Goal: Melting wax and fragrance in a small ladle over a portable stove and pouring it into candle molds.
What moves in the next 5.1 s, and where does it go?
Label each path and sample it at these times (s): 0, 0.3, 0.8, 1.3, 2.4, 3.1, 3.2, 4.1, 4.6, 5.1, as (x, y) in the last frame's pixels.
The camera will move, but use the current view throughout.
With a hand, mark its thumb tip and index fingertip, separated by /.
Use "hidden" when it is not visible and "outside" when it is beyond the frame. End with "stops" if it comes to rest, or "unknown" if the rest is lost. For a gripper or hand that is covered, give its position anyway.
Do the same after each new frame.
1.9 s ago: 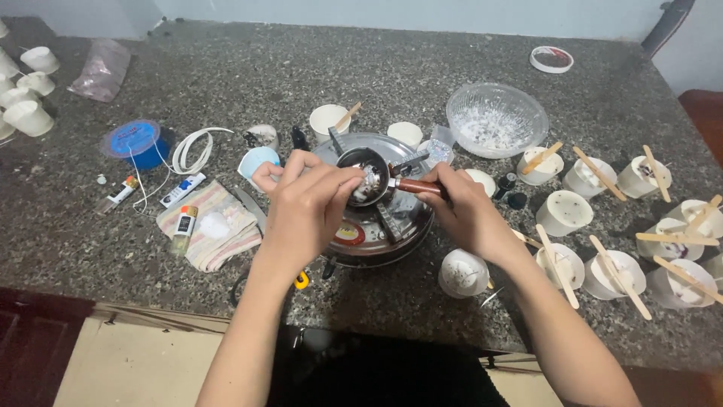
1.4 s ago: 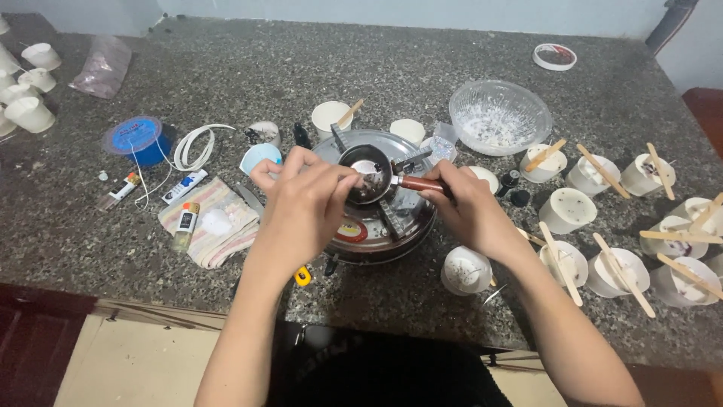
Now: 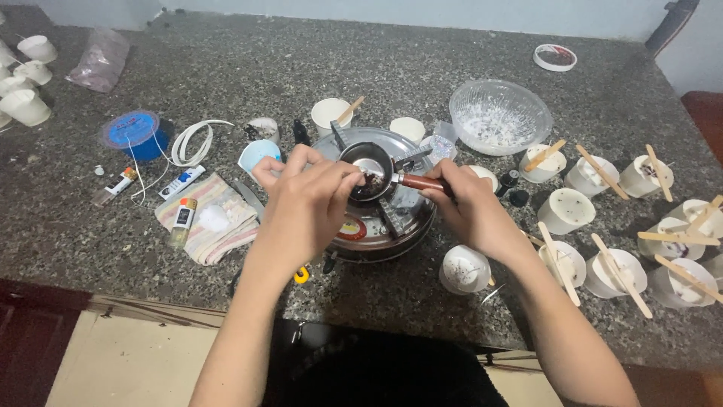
yellow utility knife: (300, 274) (300, 274) (300, 274) (300, 274) (300, 274) (300, 274) (300, 274) (279, 249) (18, 237) hidden
thin metal stirring tool: (366, 176) (368, 171) (353, 172) (360, 175) (368, 179) (364, 180) (359, 181) (322, 193) stops
left hand: (356, 173)/(359, 183) (357, 169)/(364, 172) (343, 165)/(349, 174) (348, 171)/(352, 184) (358, 176)/(367, 187) (350, 173)/(365, 182) (336, 172)/(333, 158) (272, 271)/(297, 256) (24, 242)/(23, 228) (251, 238)/(250, 180)

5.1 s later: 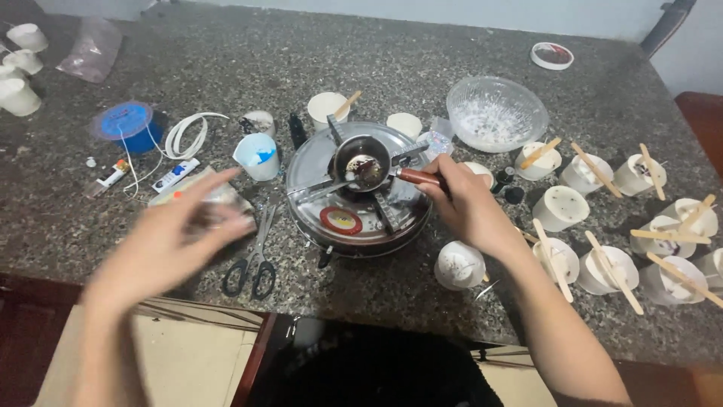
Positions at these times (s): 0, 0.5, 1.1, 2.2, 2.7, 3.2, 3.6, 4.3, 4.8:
thin metal stirring tool: (322, 190) (345, 147) (343, 157) (325, 144) (328, 149) (332, 154) (345, 162) stops
left hand: (246, 230)/(246, 172) (348, 131)/(354, 135) (337, 149)/(339, 161) (291, 120)/(313, 135) (310, 125)/(325, 145) (319, 131)/(332, 151) (337, 148)/(343, 164) (338, 158)/(344, 163) (343, 151)/(350, 157)

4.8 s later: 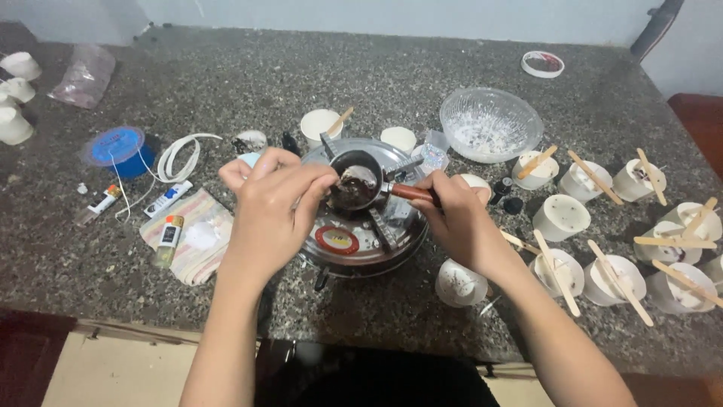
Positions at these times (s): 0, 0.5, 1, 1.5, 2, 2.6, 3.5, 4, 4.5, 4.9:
small metal ladle with wooden handle: (366, 182) (365, 181) (363, 180) (364, 183) (365, 182) (362, 183) (364, 168) (349, 187) (343, 196) (343, 196)
thin metal stirring tool: (340, 184) (343, 184) (346, 183) (339, 182) (338, 182) (342, 176) (333, 168) (323, 183) (319, 190) (307, 184)
left hand: (334, 175)/(341, 180) (354, 191)/(366, 196) (338, 173)/(347, 186) (327, 167)/(337, 186) (326, 163)/(337, 180) (333, 162)/(340, 178) (320, 154)/(332, 164) (303, 165)/(321, 181) (302, 167)/(317, 188) (289, 162)/(308, 181)
right hand: (414, 205)/(419, 194) (412, 205)/(419, 195) (410, 207)/(417, 197) (409, 205)/(416, 197) (413, 206)/(417, 200) (406, 207)/(412, 201) (412, 200)/(415, 187) (399, 211)/(401, 194) (400, 214)/(396, 200) (398, 214)/(393, 200)

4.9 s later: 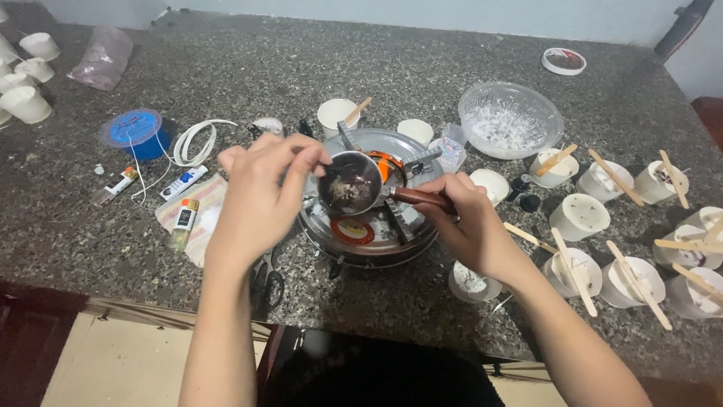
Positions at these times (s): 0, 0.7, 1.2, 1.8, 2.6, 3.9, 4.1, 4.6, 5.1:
small metal ladle with wooden handle: (361, 185) (365, 184) (364, 183) (364, 182) (383, 167) (381, 171) (377, 173) (374, 176) (372, 178)
thin metal stirring tool: (329, 170) (339, 182) (328, 177) (332, 172) (349, 177) (357, 181) (344, 170) stops
left hand: (313, 147)/(330, 167) (324, 162)/(334, 181) (310, 155)/(326, 178) (320, 150)/(337, 174) (333, 160)/(352, 181) (346, 175)/(354, 190) (327, 153)/(339, 167) (335, 171)/(347, 188) (334, 166)/(340, 176)
right hand: (417, 205)/(412, 191) (419, 207)/(417, 191) (420, 205)/(412, 192) (422, 204)/(414, 193) (440, 190)/(437, 185) (437, 194)/(433, 186) (433, 199)/(424, 188) (431, 199)/(421, 187) (429, 201)/(416, 187)

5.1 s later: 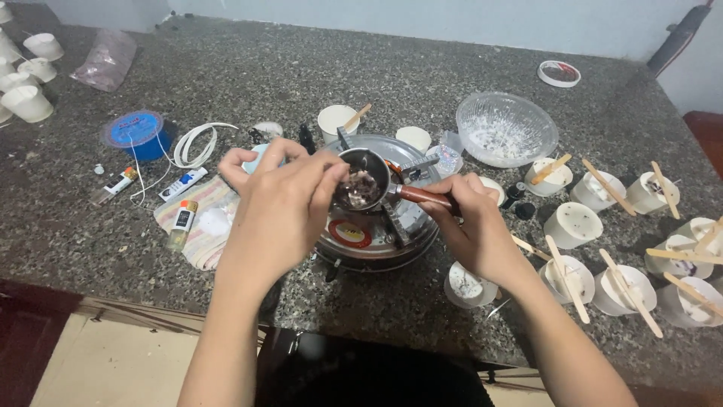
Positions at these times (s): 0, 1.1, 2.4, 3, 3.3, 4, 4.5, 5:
small metal ladle with wooden handle: (371, 182) (448, 144) (499, 184) (497, 183) (505, 185) (507, 189) (499, 192) (499, 191)
thin metal stirring tool: (348, 176) (432, 147) hidden hidden hidden hidden hidden hidden
left hand: (334, 169)/(339, 179) (406, 154)/(423, 157) (520, 167)/(506, 162) (503, 160)/(487, 159) (497, 163)/(478, 163) (484, 163)/(464, 158) (482, 163)/(463, 158) (475, 164)/(459, 160)
right hand: (426, 206)/(414, 191) (524, 168)/(519, 168) (550, 206)/(556, 199) (549, 213)/(548, 202) (554, 226)/(551, 202) (555, 238)/(551, 214) (530, 238)/(530, 214) (535, 245)/(536, 219)

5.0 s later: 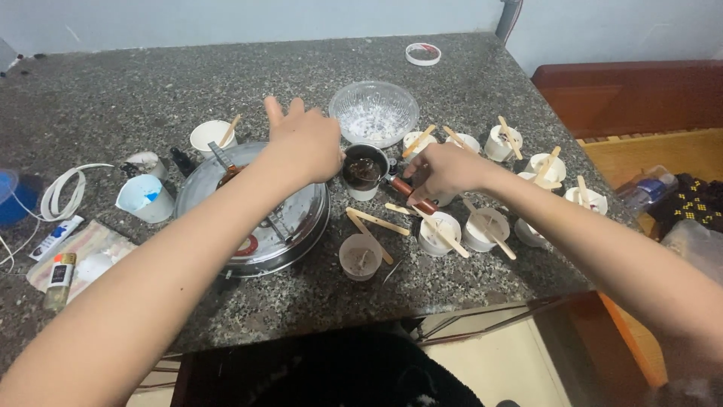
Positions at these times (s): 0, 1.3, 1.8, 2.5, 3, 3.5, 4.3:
paper cup of speckled wax without a stick: hidden (440, 183) (441, 182) (367, 228) (314, 294) (322, 291) (322, 291)
left hand: (333, 152)/(322, 151) (338, 132)/(318, 125) (283, 126)/(278, 122) (200, 219)/(195, 198) (165, 253)/(169, 240) (164, 244)/(164, 229) (234, 179)/(236, 169)
right hand: (408, 210)/(409, 187) (441, 210)/(423, 163) (443, 209)/(432, 177) (360, 261)/(352, 222) (320, 309)/(308, 285) (342, 311)/(307, 268) (400, 185)/(413, 193)

